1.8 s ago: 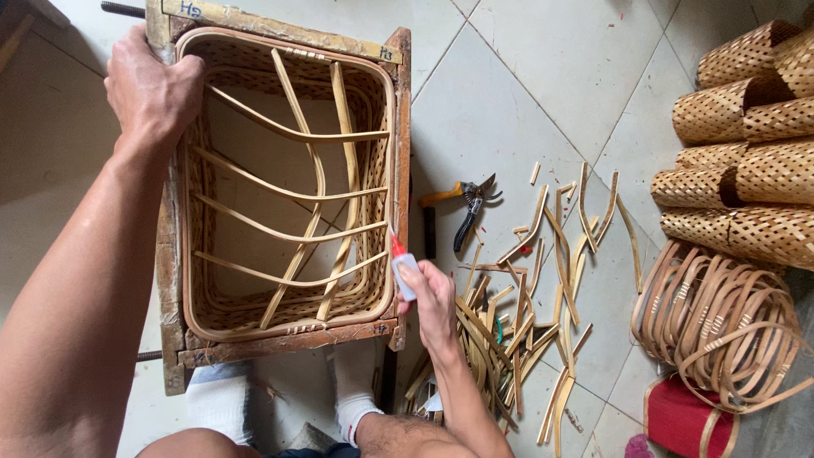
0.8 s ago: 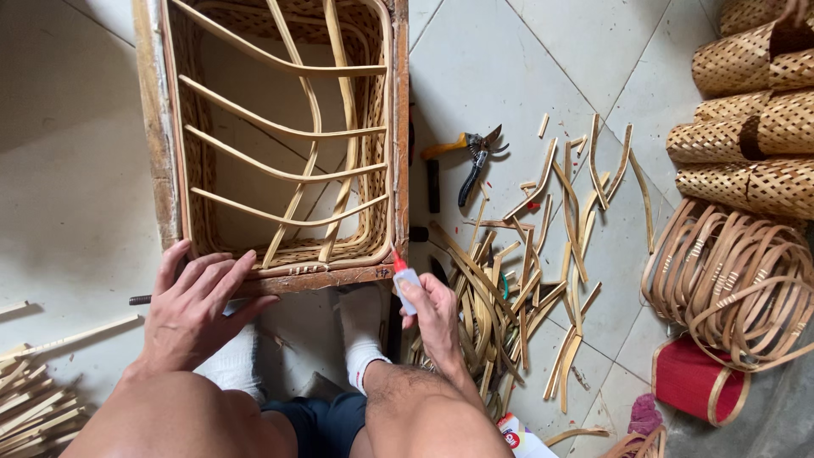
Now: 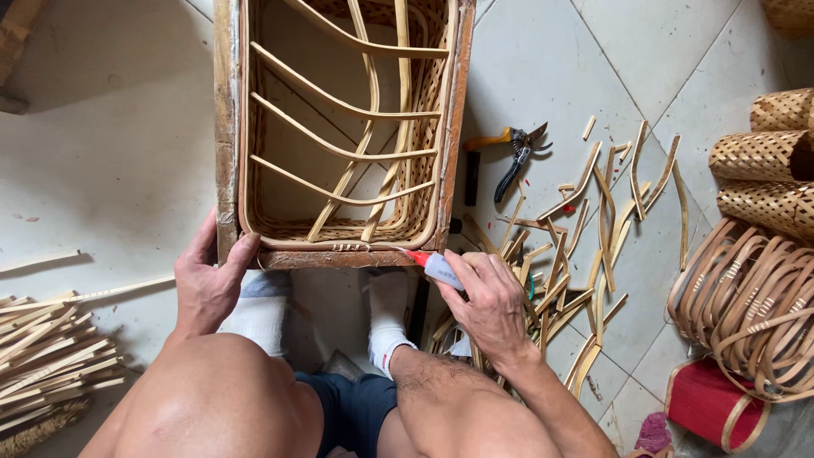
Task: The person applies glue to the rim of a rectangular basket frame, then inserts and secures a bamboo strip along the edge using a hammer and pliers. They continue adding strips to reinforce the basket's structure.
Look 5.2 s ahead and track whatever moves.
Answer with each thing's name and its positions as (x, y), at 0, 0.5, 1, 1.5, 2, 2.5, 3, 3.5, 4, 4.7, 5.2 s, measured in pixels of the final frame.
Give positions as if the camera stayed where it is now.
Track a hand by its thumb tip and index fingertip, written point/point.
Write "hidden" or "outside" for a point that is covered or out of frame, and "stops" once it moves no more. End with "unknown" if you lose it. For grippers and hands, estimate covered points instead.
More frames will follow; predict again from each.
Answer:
white glue bottle with red nozzle: (440, 268) (418, 266) (398, 264) (369, 260) (354, 262) (323, 262) (331, 241) (249, 179) (249, 156) (254, 94) (256, 24)
left hand: (252, 236)/(231, 199) (252, 236)/(227, 199) (247, 235)/(222, 199) (233, 232)/(220, 200) (234, 233)/(221, 202) (228, 234)/(220, 204) (228, 235)/(220, 203) (226, 234)/(224, 204) (234, 234)/(229, 205) stops
right hand: (441, 282)/(450, 251) (421, 281)/(427, 252) (404, 278)/(406, 247) (377, 274)/(376, 243) (364, 279)/(360, 247) (334, 279)/(327, 247) (348, 257)/(335, 220) (276, 173)/(237, 151) (272, 147)/(246, 126) (272, 81)/(242, 63) (267, 2)/outside

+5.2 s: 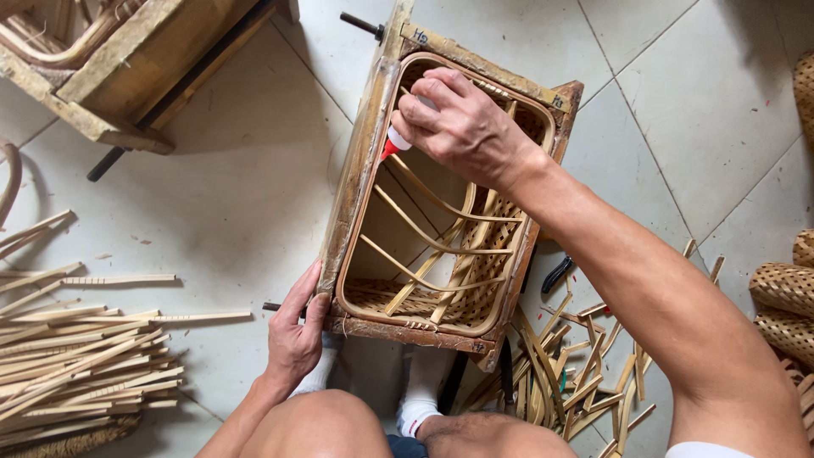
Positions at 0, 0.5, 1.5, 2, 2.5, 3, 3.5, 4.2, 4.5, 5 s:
woven basket in wooden mold frame: (445, 195) (446, 198) (442, 200) (444, 202) (443, 197) (442, 201) (442, 203) (438, 202) (436, 204) (413, 195)
white glue bottle with red nozzle: (398, 139) (415, 103) (487, 36) (489, 80) (470, 56) (513, 78) (516, 94) (539, 107) (566, 122) (556, 212)
left hand: (323, 297)/(317, 265) (323, 298)/(319, 265) (322, 297)/(319, 266) (323, 297)/(321, 265) (323, 293)/(321, 262) (326, 295)/(323, 264) (326, 294)/(323, 264) (323, 295)/(321, 264) (323, 296)/(319, 267) (302, 285)/(300, 263)
right hand: (412, 124)/(404, 115) (428, 82)/(420, 79) (509, 45)/(508, 25) (492, 97)/(502, 70) (479, 58)/(485, 37) (516, 98)/(525, 69) (515, 114)/(527, 84) (544, 123)/(553, 103) (570, 137)/(578, 118) (564, 208)/(546, 208)

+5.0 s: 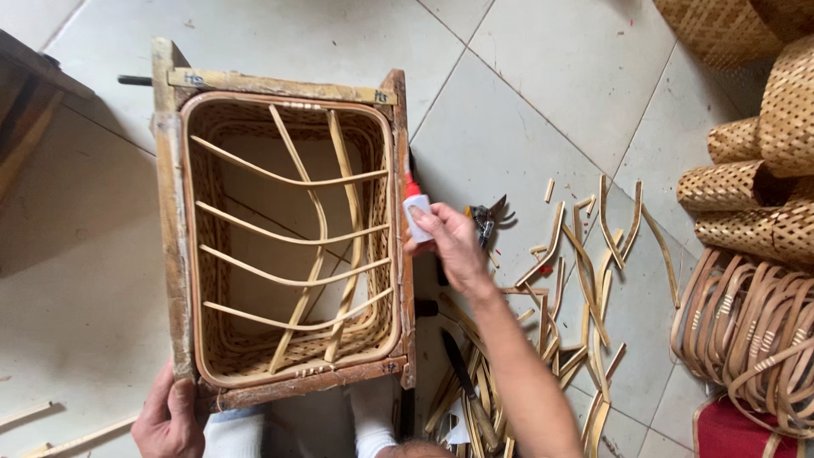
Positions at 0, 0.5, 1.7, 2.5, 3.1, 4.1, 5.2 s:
white glue bottle with red nozzle: (417, 214) (407, 203) (404, 284) (410, 380) (400, 382) (343, 391) (381, 257)
left hand: (184, 381)/(180, 356) (180, 382)/(174, 355) (176, 382)/(171, 354) (176, 380)/(172, 350) (215, 390)/(183, 345) (219, 395)/(179, 344) (204, 387)/(177, 346)
right hand: (418, 211)/(411, 211) (413, 196)/(404, 210) (411, 275)/(405, 292) (407, 384)/(403, 380) (404, 394)/(405, 362) (352, 396)/(344, 374) (378, 275)/(380, 246)

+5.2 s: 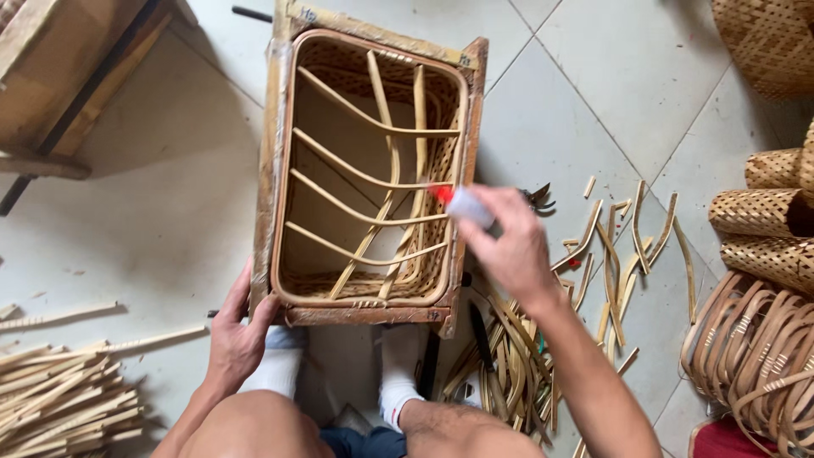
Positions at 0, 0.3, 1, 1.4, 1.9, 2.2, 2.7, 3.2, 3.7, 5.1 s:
woven basket in wooden mold frame: (370, 172) (364, 184) (361, 186) (361, 188) (362, 188) (359, 190) (371, 172) (379, 178) (379, 175) (341, 174)
white glue bottle with red nozzle: (467, 206) (468, 86) (496, 85) (481, 193) (475, 197) (479, 164) (457, 188) (317, 166) (304, 125) (442, 255)
left hand: (274, 300)/(253, 260) (268, 306)/(247, 268) (268, 306)/(247, 268) (269, 307)/(249, 272) (268, 308)/(248, 272) (267, 310)/(246, 273) (269, 299)/(251, 261) (266, 301)/(252, 264) (266, 297)/(252, 261) (235, 293)/(231, 266)
right hand: (460, 222)/(467, 196) (477, 104)/(479, 67) (498, 99)/(507, 74) (494, 187)/(482, 196) (487, 191)/(474, 199) (493, 157)/(475, 167) (455, 206)/(463, 175) (334, 160)/(309, 144) (312, 96)/(294, 90) (458, 252)/(446, 264)

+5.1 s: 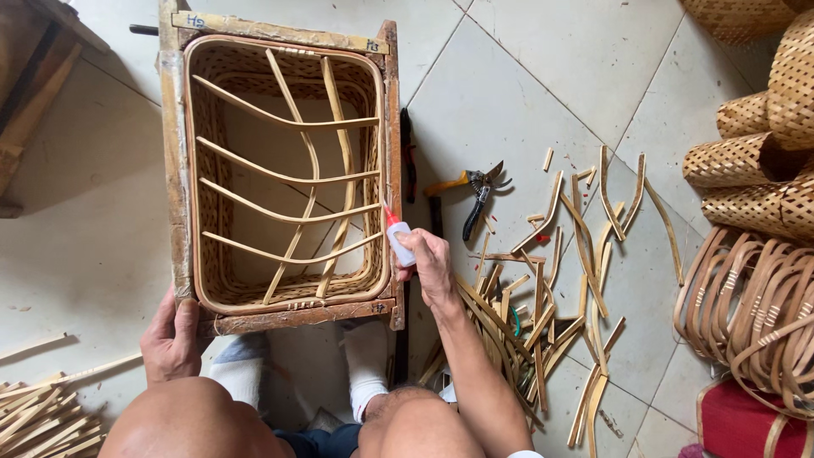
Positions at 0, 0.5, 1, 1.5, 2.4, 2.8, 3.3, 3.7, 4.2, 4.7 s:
woven basket in wooden mold frame: (284, 173) (284, 166) (306, 174) (306, 174) (321, 109) (259, 81) (309, 171) (294, 158) (269, 137) (274, 141)
white glue bottle with red nozzle: (399, 240) (413, 293) (478, 130) (473, 123) hidden hidden (468, 117) stops
knife with wooden handle: (467, 343) (467, 343) (467, 343) (467, 343) (467, 343) (467, 343) (467, 343) (467, 343) (467, 343) (464, 323)
left hand: (188, 303)/(185, 277) (180, 300)/(185, 276) (118, 229)/(179, 230) (167, 42)/(204, 75) outside outside/(23, 28) (250, 309)/(250, 326) (205, 351)/(204, 349) (313, 294)/(304, 237) (319, 288)/(306, 232)
right hand: (405, 233)/(400, 248) (420, 294)/(408, 290) (467, 136)/(483, 125) (463, 128)/(484, 120) (514, 19)/(478, 0) (412, 165)/(410, 124) (397, 306)/(386, 294) (422, 314)/(427, 297) (434, 328)/(436, 315) (459, 335)/(467, 330)

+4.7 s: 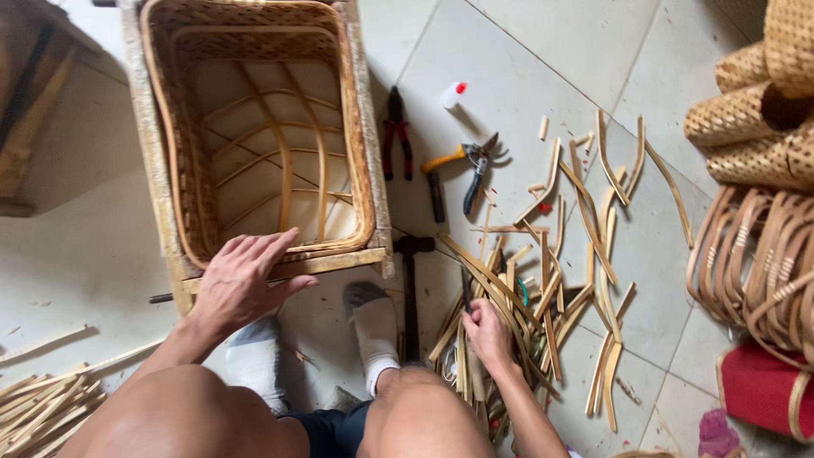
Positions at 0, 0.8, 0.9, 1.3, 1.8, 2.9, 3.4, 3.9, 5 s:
woven basket in wooden mold frame: (254, 137) (276, 139) (282, 134) (277, 137) (295, 120) (307, 124) (316, 152) (311, 163) (301, 145)
knife with wooden handle: (469, 303) (432, 284) (430, 297) (431, 286) (307, 314) (270, 238) outside outside outside
left hand: (310, 282)/(291, 227) (338, 279)/(342, 238) (340, 278)/(345, 239) (338, 279)/(344, 239) (183, 251)/(165, 219) (226, 249)/(181, 213) (226, 119)/(130, 83) (213, 130)/(130, 81) (218, 143)/(181, 99)
right hand: (465, 315)/(473, 310) (413, 285)/(393, 255) (413, 294)/(390, 259) (420, 288)/(390, 255) (292, 328)/(272, 285) (277, 254)/(245, 224) outside outside (167, 15)/outside

